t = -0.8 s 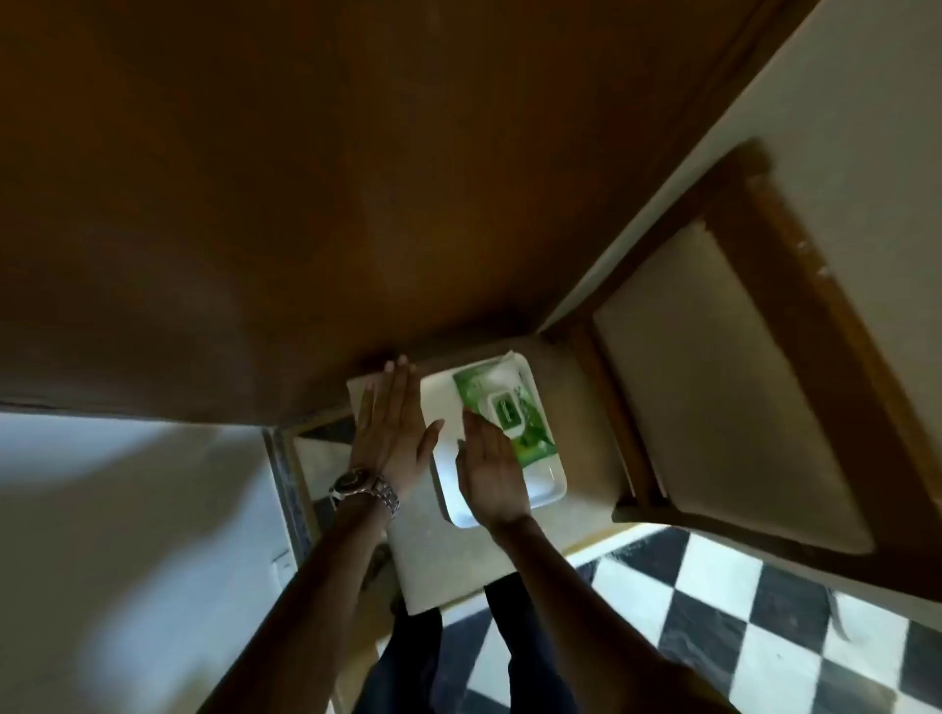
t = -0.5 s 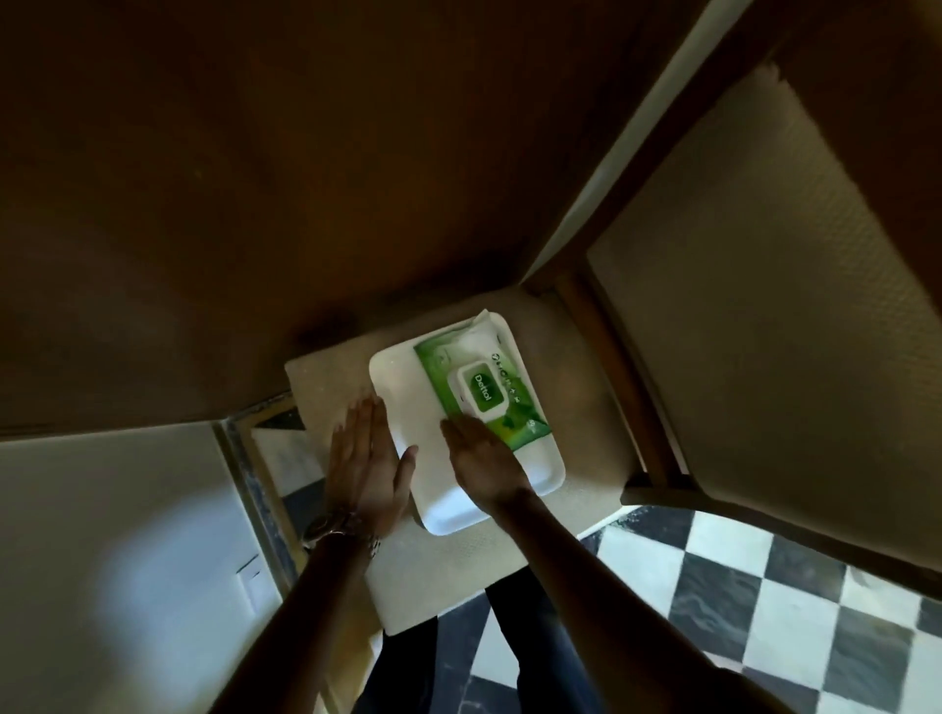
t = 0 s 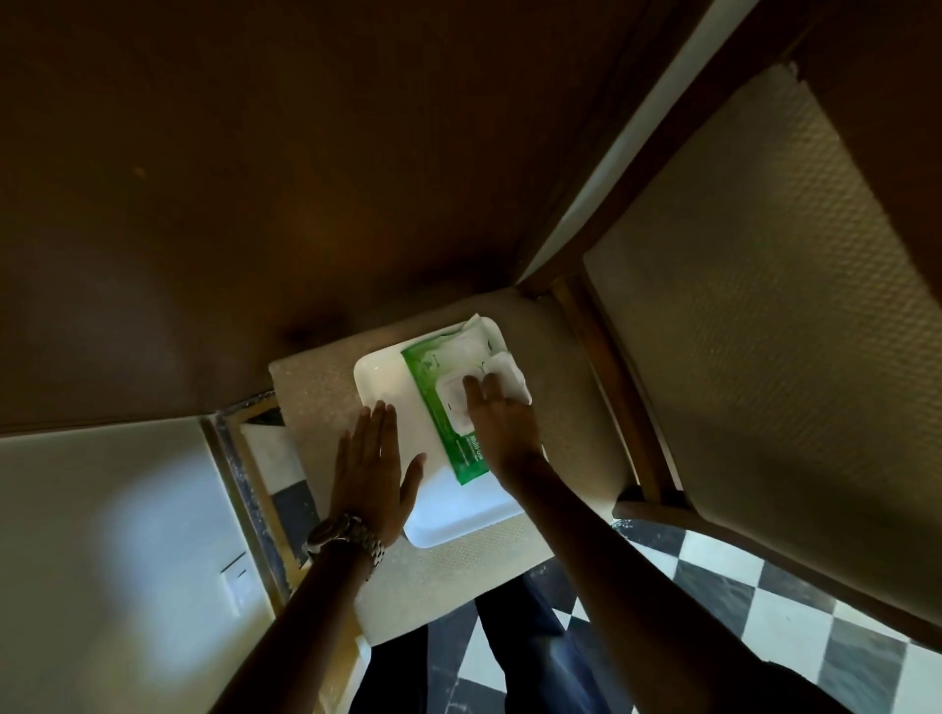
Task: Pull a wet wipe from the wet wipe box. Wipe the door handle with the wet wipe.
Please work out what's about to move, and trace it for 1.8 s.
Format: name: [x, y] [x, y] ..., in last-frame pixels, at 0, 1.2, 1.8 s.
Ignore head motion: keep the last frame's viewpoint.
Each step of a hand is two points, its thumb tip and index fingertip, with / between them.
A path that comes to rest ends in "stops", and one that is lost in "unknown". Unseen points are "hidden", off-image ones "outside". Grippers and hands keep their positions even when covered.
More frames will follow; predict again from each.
white wet wipe: [505, 375] [131, 417] hidden
green wet wipe pack with flip lid: [462, 397] [292, 585] [292, 585]
left hand: [424, 447]/[384, 406] [26, 543]/outside unknown
right hand: [475, 410]/[478, 374] [162, 429]/[150, 415] unknown

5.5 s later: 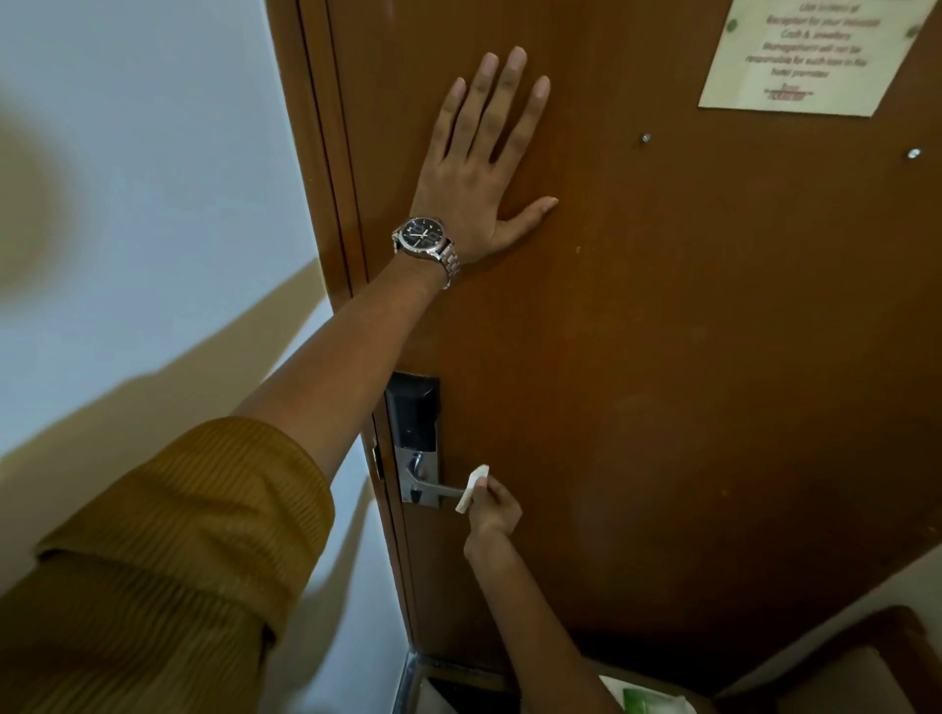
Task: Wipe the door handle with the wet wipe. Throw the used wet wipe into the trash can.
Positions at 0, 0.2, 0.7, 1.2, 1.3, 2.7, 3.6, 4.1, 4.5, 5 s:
white wet wipe: [473, 487] [473, 468] [456, 487] [408, 471] [403, 473] [447, 490] [465, 471] [405, 479] [431, 494] [558, 564]
left hand: [551, 182]/[518, 82] [550, 180]/[517, 80] [553, 179]/[520, 78] [554, 182]/[522, 81] [553, 181]/[521, 81] [554, 182]/[522, 81] [542, 178]/[514, 76] [554, 185]/[525, 84] [550, 186]/[523, 89] [584, 518]/[574, 506]
right hand: [480, 483]/[479, 481] [480, 465]/[479, 462] [481, 496]/[461, 461] [420, 494]/[409, 469] [413, 498]/[404, 479] [439, 501]/[439, 494] [462, 483]/[468, 467] [426, 507]/[423, 479] [459, 518]/[447, 484] [559, 571]/[577, 577]

